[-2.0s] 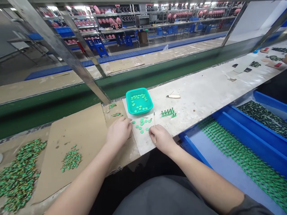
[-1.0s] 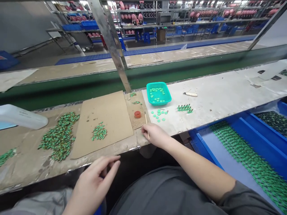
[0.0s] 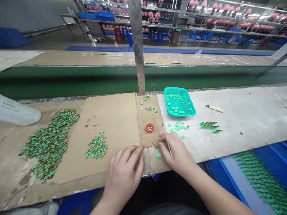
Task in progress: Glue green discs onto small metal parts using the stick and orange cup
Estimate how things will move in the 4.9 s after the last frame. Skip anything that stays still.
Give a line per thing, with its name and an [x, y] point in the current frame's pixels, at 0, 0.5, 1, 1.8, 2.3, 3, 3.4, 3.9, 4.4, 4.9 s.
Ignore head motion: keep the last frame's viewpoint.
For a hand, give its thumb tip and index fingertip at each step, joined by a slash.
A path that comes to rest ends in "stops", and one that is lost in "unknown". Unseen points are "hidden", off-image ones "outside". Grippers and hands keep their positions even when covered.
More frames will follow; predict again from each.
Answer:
thin wooden stick with metal tip: [168, 142] [171, 111] [169, 109] [159, 115] [159, 114] [170, 156] [167, 157] [166, 155] [168, 157] [168, 134]
left hand: [140, 155]/[143, 147] [149, 157]/[153, 153] [154, 156]/[155, 155] [149, 167]/[155, 163] [150, 164]/[154, 161] [150, 167]/[155, 163] [153, 169]/[156, 163] [150, 171]/[157, 163] [150, 171]/[156, 163] [151, 166]/[155, 163]
right hand: [161, 142]/[159, 144] [161, 110]/[157, 114] [157, 111]/[158, 113] [148, 120]/[153, 128] [148, 120]/[153, 127] [161, 150]/[158, 154] [158, 151]/[156, 156] [158, 151]/[154, 153] [158, 153]/[154, 155] [160, 134]/[158, 137]

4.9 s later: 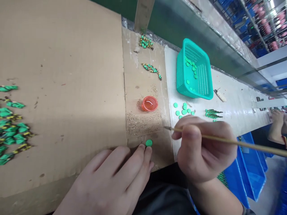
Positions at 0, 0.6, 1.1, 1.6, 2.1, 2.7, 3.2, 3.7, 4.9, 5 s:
thin wooden stick with metal tip: [222, 140] [191, 88] [231, 104] [212, 176] [209, 171] [195, 179] [202, 174] [203, 153] [207, 166] [207, 166]
left hand: [142, 167]/[148, 161] [144, 162]/[147, 160] [143, 163]/[147, 160] [145, 169]/[151, 158] [142, 172]/[150, 161] [138, 176]/[151, 162] [140, 174]/[150, 162] [143, 171]/[151, 160] stops
right hand: [183, 127]/[182, 135] [160, 91]/[166, 110] [170, 104]/[173, 117] [170, 150]/[167, 160] [165, 149]/[165, 158] [161, 151]/[162, 164] [167, 152]/[166, 161] [166, 143]/[168, 154] [171, 147]/[167, 156] [170, 147]/[167, 155]

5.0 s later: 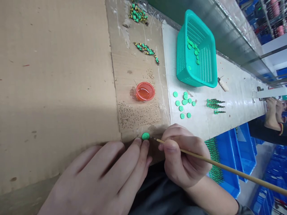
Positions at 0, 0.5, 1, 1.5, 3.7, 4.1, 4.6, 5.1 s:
thin wooden stick with metal tip: [215, 164] [209, 148] [210, 150] [201, 177] [240, 209] hidden outside [160, 146]
right hand: [169, 141]/[166, 151] [166, 137]/[166, 148] [166, 139]/[167, 152] [158, 152]/[157, 156] [214, 192]/[223, 210] unknown

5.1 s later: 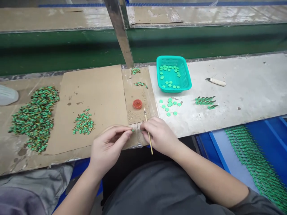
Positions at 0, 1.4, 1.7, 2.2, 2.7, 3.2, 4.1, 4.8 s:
thin wooden stick with metal tip: [148, 131] [171, 118] [171, 119] [171, 119] [172, 119] [172, 119] [170, 121] [152, 123]
left hand: [131, 131]/[130, 131] [141, 127]/[141, 128] [140, 127]/[140, 128] [142, 127]/[141, 128] [142, 129]/[142, 129] [140, 128]/[141, 128] [141, 129]/[144, 129] [141, 131]/[144, 130]
right hand: [143, 130]/[140, 133] [166, 122]/[164, 124] [166, 123]/[165, 125] [166, 122]/[165, 125] [166, 123]/[166, 126] [166, 124]/[167, 126] [166, 125]/[164, 128] [147, 127]/[145, 129]

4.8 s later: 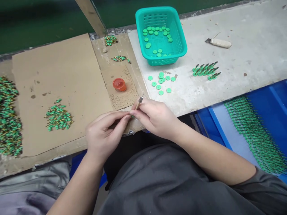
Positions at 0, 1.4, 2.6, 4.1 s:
right hand: [130, 111]/[130, 114] [132, 111]/[131, 114] [132, 110]/[139, 116] [127, 115]/[131, 118]

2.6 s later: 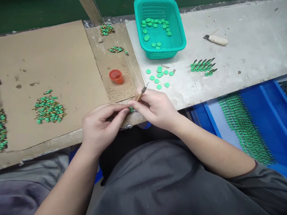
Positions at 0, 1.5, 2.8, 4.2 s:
thin wooden stick with metal tip: [140, 96] [135, 97] [160, 98] [138, 105]
green disc: [132, 109] [130, 110] [94, 164] hidden
right hand: [129, 101]/[136, 108] [123, 105]/[127, 110] [149, 99]/[153, 107] [127, 111]/[135, 115]

